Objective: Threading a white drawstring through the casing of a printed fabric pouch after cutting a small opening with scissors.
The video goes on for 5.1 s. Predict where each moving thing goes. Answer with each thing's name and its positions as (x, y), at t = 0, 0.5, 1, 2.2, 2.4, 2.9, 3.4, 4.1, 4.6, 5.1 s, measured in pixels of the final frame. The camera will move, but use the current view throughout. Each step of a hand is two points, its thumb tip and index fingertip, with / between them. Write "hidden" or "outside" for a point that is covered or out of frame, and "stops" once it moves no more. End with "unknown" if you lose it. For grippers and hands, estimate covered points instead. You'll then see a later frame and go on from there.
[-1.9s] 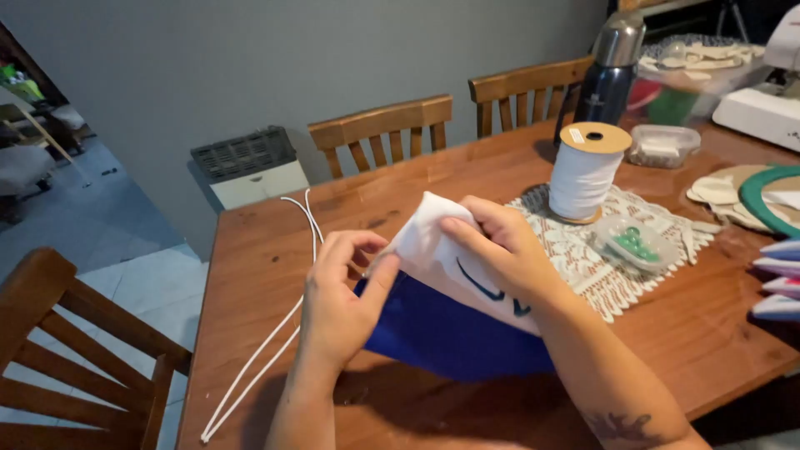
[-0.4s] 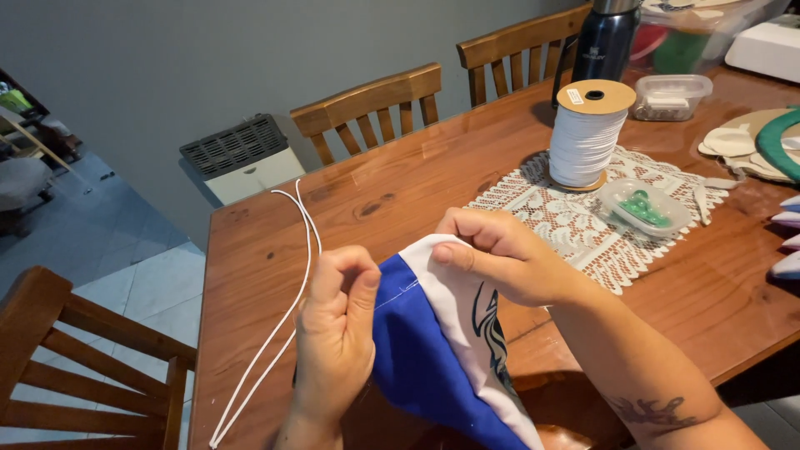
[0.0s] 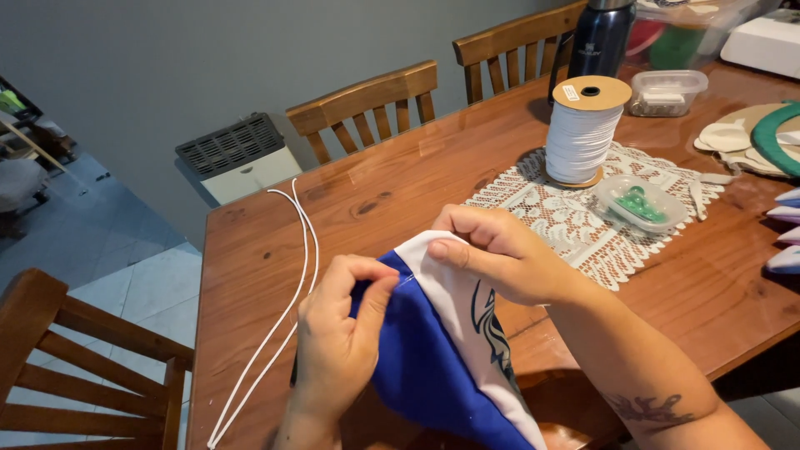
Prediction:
blue and white printed fabric pouch: (438, 340) (445, 368) (464, 367) (475, 368) (479, 373) (478, 379) (480, 382) (475, 397) (477, 401) (477, 405)
green-handled scissors: hidden (514, 237) (514, 237) (514, 237) (514, 237) (514, 237) (514, 237) (493, 243) (448, 330) (445, 336)
left hand: (386, 276)/(388, 279) (401, 273)/(399, 261) (407, 258)/(418, 261) (431, 290)/(441, 283) (455, 319)/(448, 290) (453, 308)/(455, 302) (449, 289)/(454, 282) (406, 340)/(403, 333) (414, 356)/(414, 346) (409, 365)/(411, 350)
right hand: (435, 245)/(445, 262) (474, 217)/(477, 223) (467, 286)/(452, 252) (483, 286)/(475, 271) (478, 306)/(469, 275) (469, 300)/(464, 292) (461, 287)/(460, 284) (518, 254)/(521, 244) (471, 334)/(482, 309) (464, 341)/(476, 314)

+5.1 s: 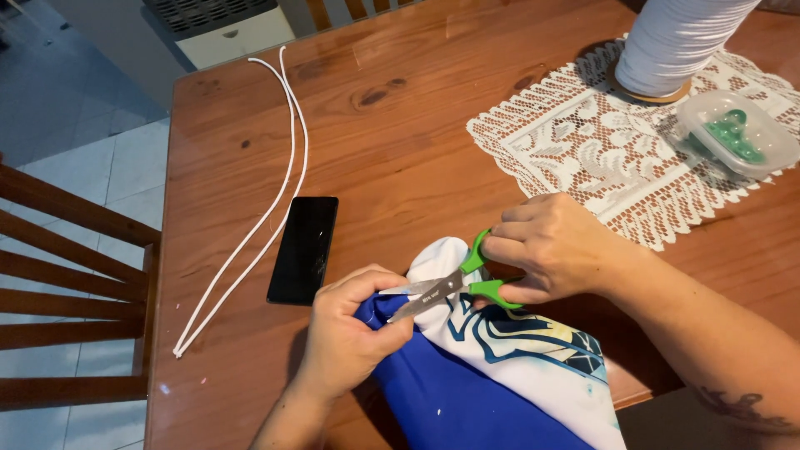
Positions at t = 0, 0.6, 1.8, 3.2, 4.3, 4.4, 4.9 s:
blue and white printed fabric pouch: (488, 373) (489, 373) (495, 375) (485, 379) (528, 335) (529, 325) (534, 331)
green-handled scissors: (459, 281) (452, 282) (471, 267) (473, 243) (558, 209) (570, 203) (560, 192)
left hand: (408, 311)/(413, 296) (404, 297)/(404, 292) (437, 305)/(435, 299) (424, 304)/(419, 300) (515, 218)/(497, 207) (502, 223)/(476, 203) (464, 226)/(466, 232)
right hand: (481, 289)/(501, 257) (479, 298)/(496, 268) (466, 299)/(474, 293) (465, 288)/(493, 260) (498, 251)/(514, 211) (507, 244)/(523, 209) (506, 226)/(513, 203)

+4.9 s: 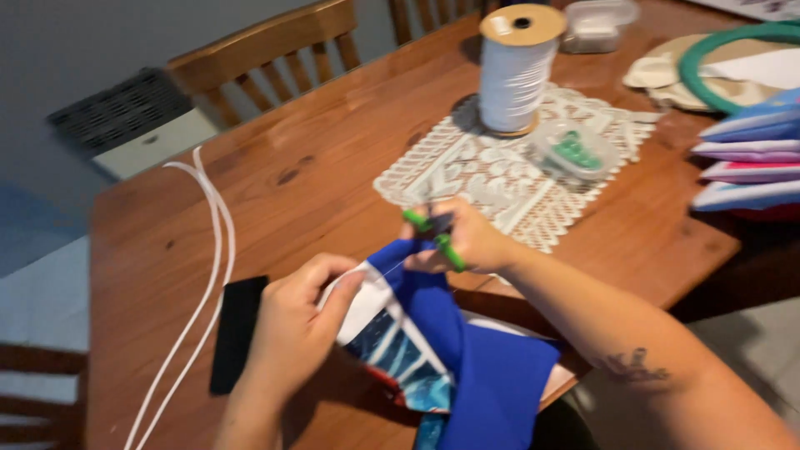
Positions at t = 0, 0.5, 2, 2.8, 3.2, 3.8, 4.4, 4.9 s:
green-handled scissors: (434, 228) (457, 198) (392, 269) (389, 272) (456, 235) (400, 269) (389, 276) (387, 272)
left hand: (356, 276)/(362, 279) (384, 288)/(369, 261) (352, 298)/(351, 289) (344, 299)/(347, 286) (383, 292)/(379, 287) (364, 293)/(371, 287) (356, 303)/(355, 290) (359, 286)/(352, 282)
right hand: (406, 265)/(408, 243) (407, 249)/(403, 238) (411, 276)/(428, 250) (393, 302)/(429, 259) (405, 280)/(387, 240) (405, 313)/(416, 264) (402, 282)/(424, 252) (392, 293)/(429, 262)

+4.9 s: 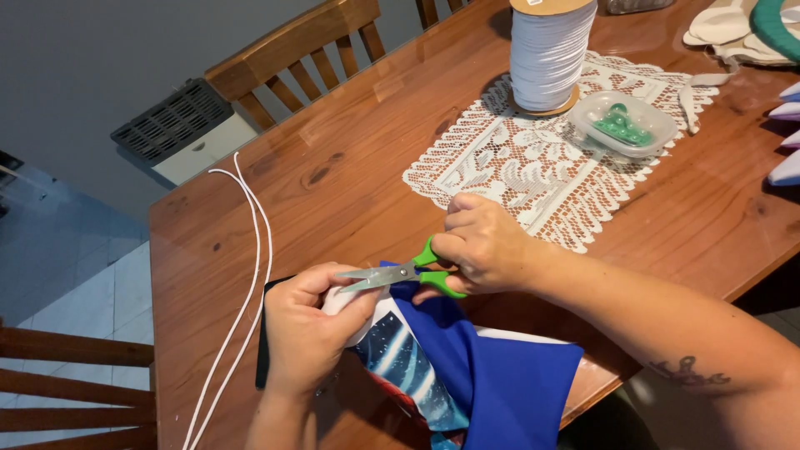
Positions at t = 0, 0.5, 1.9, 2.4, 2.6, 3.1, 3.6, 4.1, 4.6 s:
blue and white printed fabric pouch: (456, 363) (460, 360) (400, 379) stops
green-handled scissors: (412, 271) (461, 165) (476, 175) stops
white drawstring cord: (265, 294) (265, 294) (252, 284) (237, 281) (235, 275) (232, 278) (201, 294) (258, 275) (262, 278)
white drawstring cord: (251, 294) (251, 294) (242, 287) (231, 279) (232, 272) (239, 274) (246, 290) stops
small metal safety pin: hidden hidden (333, 382) hidden hidden hidden hidden (342, 345) (336, 349)
left hand: (383, 288)/(375, 284) (384, 279)/(382, 253) (201, 430)/(204, 427) (195, 410)/(202, 394) (195, 401)/(206, 365) (207, 373)/(208, 359) (242, 362)/(249, 354) (336, 354)/(337, 347) (332, 359)/(334, 355)
right hand: (418, 293)/(455, 259) (483, 183)/(499, 174) (434, 251)/(437, 268) (338, 395)/(330, 384) (336, 397)/(323, 384) (334, 398)/(335, 388) (315, 381)/(329, 372) (345, 333)/(352, 334) (349, 351)/(344, 342)

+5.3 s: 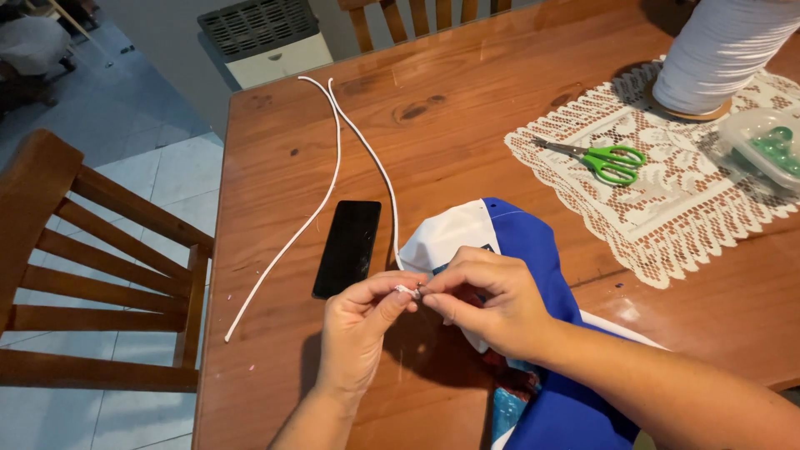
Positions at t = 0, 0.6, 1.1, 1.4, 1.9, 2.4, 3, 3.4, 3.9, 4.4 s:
blue and white printed fabric pouch: (544, 306) (544, 306) (544, 306) (544, 306) (544, 306) (544, 306) (544, 306) (544, 306) (544, 306) (571, 340)
white drawstring cord: (388, 185) (391, 186) (392, 186) (392, 185) (391, 187) (387, 189) (386, 189) (384, 189) (445, 177) (574, 92)
small metal safety pin: (419, 294) (418, 297) (420, 297) (421, 293) (421, 290) (422, 284) (418, 298) (424, 276) (576, 119) hidden
left hand: (409, 292)/(417, 287) (407, 295)/(416, 293) (406, 294)/(417, 292) (411, 293)/(419, 289) (411, 291)/(418, 289) (420, 301)/(427, 299) (422, 307)/(428, 303) (414, 289)/(423, 266) (390, 241)/(366, 193) (463, 195)/(478, 192)
right hand: (428, 298)/(427, 298) (429, 302)/(426, 303) (428, 302)/(429, 307) (431, 299)/(431, 303) (423, 301)/(434, 301) (430, 304)/(448, 287) (429, 319)/(456, 281) (432, 287)/(417, 268) (618, 94)/(614, 102) (508, 217)/(505, 223)

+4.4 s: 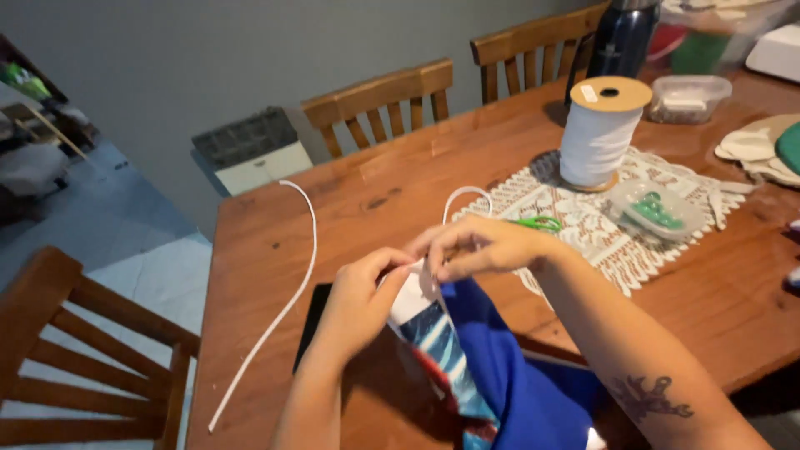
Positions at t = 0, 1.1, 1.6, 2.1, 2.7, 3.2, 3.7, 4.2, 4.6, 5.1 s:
blue and white printed fabric pouch: (481, 363) (438, 342) (445, 349) (454, 355) (458, 360) (462, 365) (471, 371) (468, 361) (464, 365) (464, 371)
white drawstring cord: (465, 190) (458, 190) (462, 203) (471, 209) (470, 209) (466, 214) (468, 213) (465, 212) (461, 214) (459, 220)
small metal safety pin: hidden (426, 269) (421, 280) (424, 284) (422, 288) hidden hidden hidden hidden hidden
left hand: (406, 266)/(418, 263) (395, 281)/(402, 280) (400, 282)/(410, 280) (405, 285)/(419, 279) (411, 296)/(408, 301) (409, 301)/(410, 296) (427, 329)/(421, 329) (403, 306)/(389, 315) (396, 302)/(403, 305) (408, 314)/(407, 292)
right hand: (437, 279)/(436, 284) (449, 258)/(425, 260) (437, 278)/(429, 273) (438, 292)/(430, 282) (422, 302)/(433, 290) (422, 293)/(415, 286) (456, 315)/(446, 321) (433, 283)/(430, 285) (430, 287)/(431, 285) (431, 302)/(421, 296)

